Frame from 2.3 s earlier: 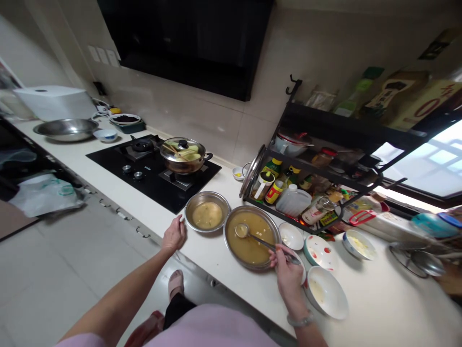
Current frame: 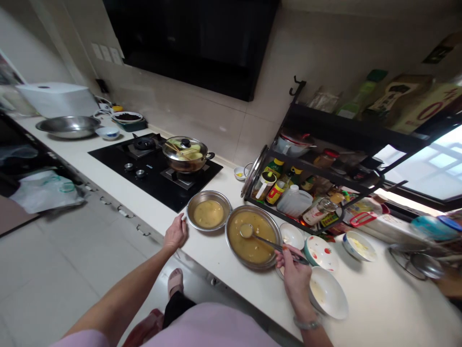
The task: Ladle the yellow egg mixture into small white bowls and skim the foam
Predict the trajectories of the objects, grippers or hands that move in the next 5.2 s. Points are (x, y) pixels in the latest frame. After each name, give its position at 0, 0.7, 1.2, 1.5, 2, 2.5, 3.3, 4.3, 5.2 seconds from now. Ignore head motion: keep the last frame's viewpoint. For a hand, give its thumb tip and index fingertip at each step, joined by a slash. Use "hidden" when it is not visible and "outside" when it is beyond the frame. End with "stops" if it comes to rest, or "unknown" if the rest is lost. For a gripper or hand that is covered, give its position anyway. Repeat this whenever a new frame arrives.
long-handled metal ladle: (270, 244) (238, 221) (255, 233) (258, 246) (268, 243) (252, 228) (256, 240) (266, 238) (256, 233)
right hand: (283, 245)/(283, 245) (250, 225)/(248, 223) (263, 247)/(260, 241) (272, 248)/(271, 247) (281, 246)/(280, 246) (266, 230)/(267, 229) (263, 251)/(259, 247) (280, 241)/(281, 240) (264, 246)/(261, 239)

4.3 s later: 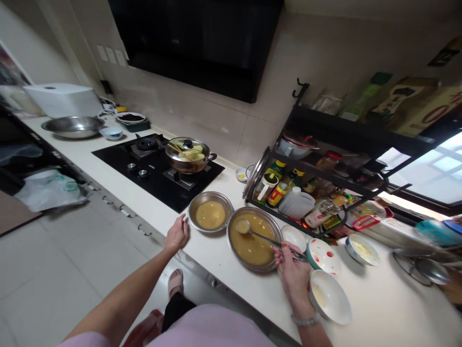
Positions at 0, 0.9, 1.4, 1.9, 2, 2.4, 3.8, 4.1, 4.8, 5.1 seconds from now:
long-handled metal ladle: (268, 240) (258, 235) (267, 252) (274, 248) (273, 246) (250, 226) hidden (269, 244) (239, 224) (261, 235)
right hand: (283, 244)/(283, 242) (266, 249)/(263, 241) (281, 253)/(279, 253) (288, 251)/(288, 250) (287, 249)/(287, 249) (263, 228)/(263, 228) unknown

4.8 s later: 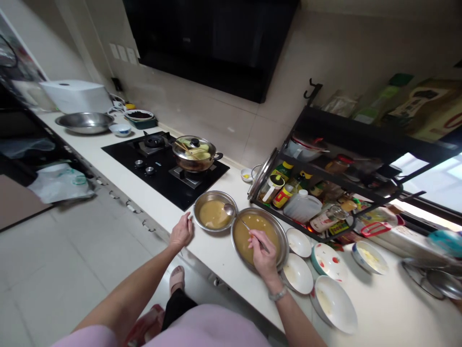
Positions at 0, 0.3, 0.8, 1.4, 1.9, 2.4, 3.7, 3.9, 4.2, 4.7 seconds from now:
long-handled metal ladle: (245, 225) (266, 237) (274, 252) (275, 245) (245, 223) (269, 244) (265, 234) (252, 226) (246, 224) (270, 250)
right hand: (255, 237)/(250, 233) (274, 252)/(270, 244) (288, 254)/(286, 254) (291, 249)/(291, 248) (256, 230)/(253, 226) (275, 258)/(271, 251) (281, 237)/(281, 236) (266, 229)/(264, 228) (257, 240)/(252, 234) (281, 259)/(278, 254)

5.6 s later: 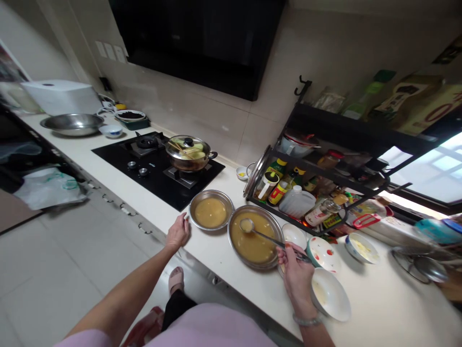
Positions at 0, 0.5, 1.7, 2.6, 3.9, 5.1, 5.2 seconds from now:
long-handled metal ladle: (271, 239) (240, 221) (266, 243) (240, 224) (270, 241) (267, 243) (268, 246)
right hand: (285, 244)/(286, 243) (252, 228)/(249, 225) (281, 247)/(282, 247) (250, 233)/(246, 229) (284, 244)/(285, 244) (277, 254)/(274, 249) (278, 254)/(275, 250)

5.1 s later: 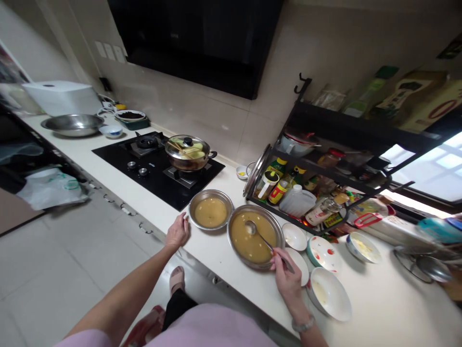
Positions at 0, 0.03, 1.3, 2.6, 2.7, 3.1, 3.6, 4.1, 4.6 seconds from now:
long-handled metal ladle: (266, 243) (267, 245) (247, 221) (274, 243) (273, 240) (263, 229) (241, 221) (263, 251) (271, 251)
right hand: (276, 254)/(273, 249) (277, 254)/(275, 250) (257, 226)/(256, 224) (287, 245)/(287, 245) (287, 245)/(288, 244) (279, 232)/(279, 231) (252, 233)/(247, 228) (275, 260)/(271, 256) (287, 252)/(285, 253)

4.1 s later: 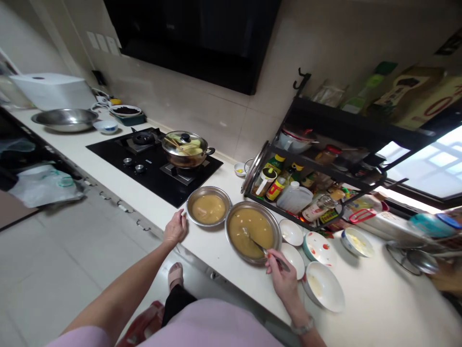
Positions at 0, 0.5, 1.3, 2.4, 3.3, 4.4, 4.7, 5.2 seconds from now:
long-handled metal ladle: (261, 247) (268, 246) (260, 226) (268, 247) (272, 240) (263, 232) (266, 249) (274, 246)
right hand: (272, 255)/(268, 251) (284, 248)/(282, 248) (274, 229)/(275, 228) (281, 249)/(279, 249) (286, 245)/(287, 244) (271, 244)/(268, 238) (279, 254)/(277, 252) (288, 250)/(287, 249)

